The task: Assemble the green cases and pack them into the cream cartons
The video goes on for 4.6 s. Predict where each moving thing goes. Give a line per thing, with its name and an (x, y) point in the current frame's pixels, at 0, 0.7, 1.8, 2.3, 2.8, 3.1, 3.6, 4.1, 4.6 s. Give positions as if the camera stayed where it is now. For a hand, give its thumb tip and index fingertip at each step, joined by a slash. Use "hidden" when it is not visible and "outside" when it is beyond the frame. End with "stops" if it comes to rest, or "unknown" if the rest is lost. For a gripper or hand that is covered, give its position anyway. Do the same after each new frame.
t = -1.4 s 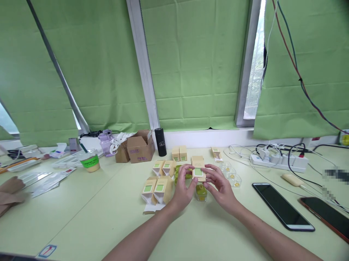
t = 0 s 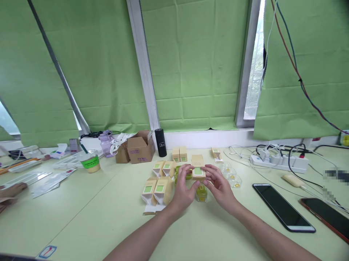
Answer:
cream carton with green label: (198, 171) (192, 167) (194, 176) (201, 187) (201, 187) (201, 188) (201, 189) (201, 190) (201, 191)
green case with clear lid: (201, 193) (201, 193) (209, 176) (216, 169) (217, 167) (214, 167) (205, 173) (205, 174) (203, 181)
left hand: (199, 180)/(195, 169) (193, 174)/(189, 165) (192, 180)/(189, 170) (198, 191)/(196, 176) (195, 180)/(196, 176) (193, 182)/(194, 171) (193, 183)/(195, 171) (191, 182)/(194, 172) (190, 185)/(195, 172)
right hand: (205, 179)/(202, 169) (204, 186)/(202, 168) (211, 179)/(210, 172) (215, 170)/(217, 164) (217, 169)/(218, 162) (217, 169)/(217, 162) (209, 176)/(206, 167) (208, 178)/(205, 168) (205, 185)/(203, 176)

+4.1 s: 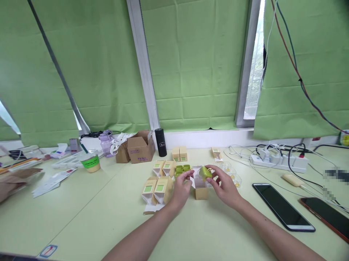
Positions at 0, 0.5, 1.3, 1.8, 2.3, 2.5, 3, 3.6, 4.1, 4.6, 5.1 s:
green case with clear lid: (204, 173) (202, 180) (200, 184) (201, 186) (201, 186) (201, 186) (201, 186) (201, 186) (201, 186) (201, 186) hidden
left hand: (190, 182)/(194, 171) (190, 185)/(195, 171) (191, 185)/(195, 172) (191, 185)/(194, 172) (190, 184)/(195, 173) (189, 183)/(195, 172) (195, 180)/(195, 172) (199, 180)/(195, 173) stops
right hand: (208, 177)/(205, 168) (205, 184)/(203, 176) (203, 180)/(201, 183) (202, 181)/(200, 185) (210, 177)/(206, 176) (212, 178)/(208, 173) (213, 180)/(209, 171) (210, 178)/(209, 171) (210, 178)/(210, 172) (205, 178)/(207, 173) (203, 180)/(206, 174)

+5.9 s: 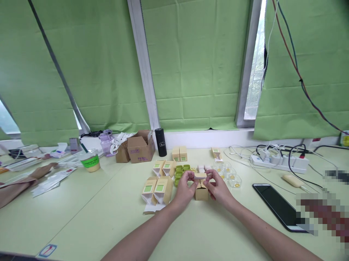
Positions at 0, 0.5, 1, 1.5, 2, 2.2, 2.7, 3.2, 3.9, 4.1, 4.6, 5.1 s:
left hand: (199, 182)/(195, 178) (199, 182)/(196, 180) (194, 181)/(195, 180) (196, 187)/(197, 188) (196, 188)/(197, 189) (196, 189)/(197, 190) (196, 191)/(197, 193) (196, 184)/(200, 184) (193, 179)/(197, 178) (195, 181)/(200, 175) (193, 178)/(194, 186) (196, 183)/(198, 178)
right hand: (203, 181)/(205, 175) (207, 178)/(205, 177) (207, 183)/(206, 182) (209, 186)/(207, 188) (209, 186)/(207, 188) (209, 187)/(207, 189) (208, 189)/(207, 191) (209, 191)/(207, 192) (210, 188)/(206, 182) (209, 190)/(206, 184) (213, 184)/(207, 178) (213, 187)/(211, 186)

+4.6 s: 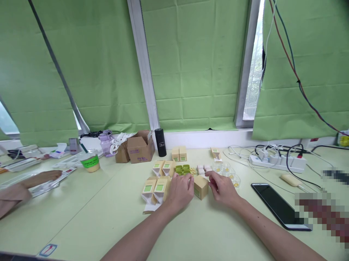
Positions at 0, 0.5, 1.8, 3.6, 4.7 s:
cream carton with green label: (201, 188) (201, 188) hidden hidden (190, 151)
left hand: (192, 178)/(193, 185) (195, 182)/(197, 177) (198, 156)/(196, 151) (201, 155)/(197, 152) (178, 180)/(180, 178)
right hand: (212, 183)/(206, 178) (212, 187)/(210, 186) (210, 191)/(211, 191) stops

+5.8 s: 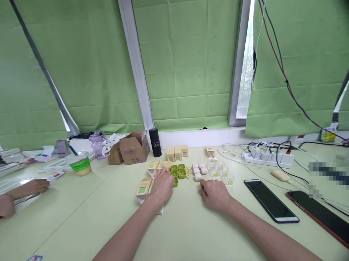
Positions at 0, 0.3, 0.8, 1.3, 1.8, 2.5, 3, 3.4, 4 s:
green case shell: (175, 182) (179, 185) (190, 187) (196, 179) stops
left hand: (166, 183)/(171, 189) (171, 187)/(176, 193) (182, 192)/(188, 197) (186, 184)/(191, 178) (188, 183)/(192, 173) (190, 181)/(190, 176) (190, 180)/(190, 182) stops
right hand: (203, 191)/(204, 189) (203, 190)/(204, 190) (197, 193)/(195, 181) (199, 183)/(196, 174) (198, 183)/(198, 171) (197, 185)/(198, 171) (199, 185)/(197, 171) (198, 184)/(195, 173) (198, 182)/(195, 172)

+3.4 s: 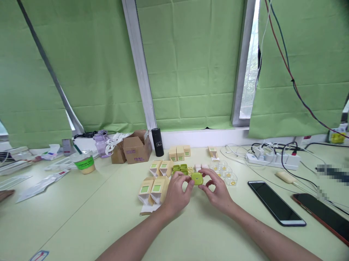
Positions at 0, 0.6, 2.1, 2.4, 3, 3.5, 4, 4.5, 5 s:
green case shell: (197, 178) (198, 178) (185, 173) (186, 174) (188, 175) (194, 179) (193, 180) (194, 180) (196, 183)
small yellow insert: hidden hidden hidden hidden (197, 185) (204, 172) (203, 172) (202, 177) hidden
left hand: (193, 180)/(193, 183) (191, 182)/(193, 183) (186, 180)/(183, 168) (187, 181)/(184, 169) (189, 182)/(186, 170) (193, 187)/(192, 174) (193, 187)/(192, 174) (194, 187)/(193, 175) (196, 190)/(197, 177)
right hand: (201, 184)/(198, 172) (201, 182)/(198, 172) (192, 190)/(187, 181) (194, 190)/(188, 183) (203, 183)/(198, 182) (206, 172)/(204, 173) (206, 171)/(205, 173) (202, 177)/(200, 176) (204, 183)/(198, 182)

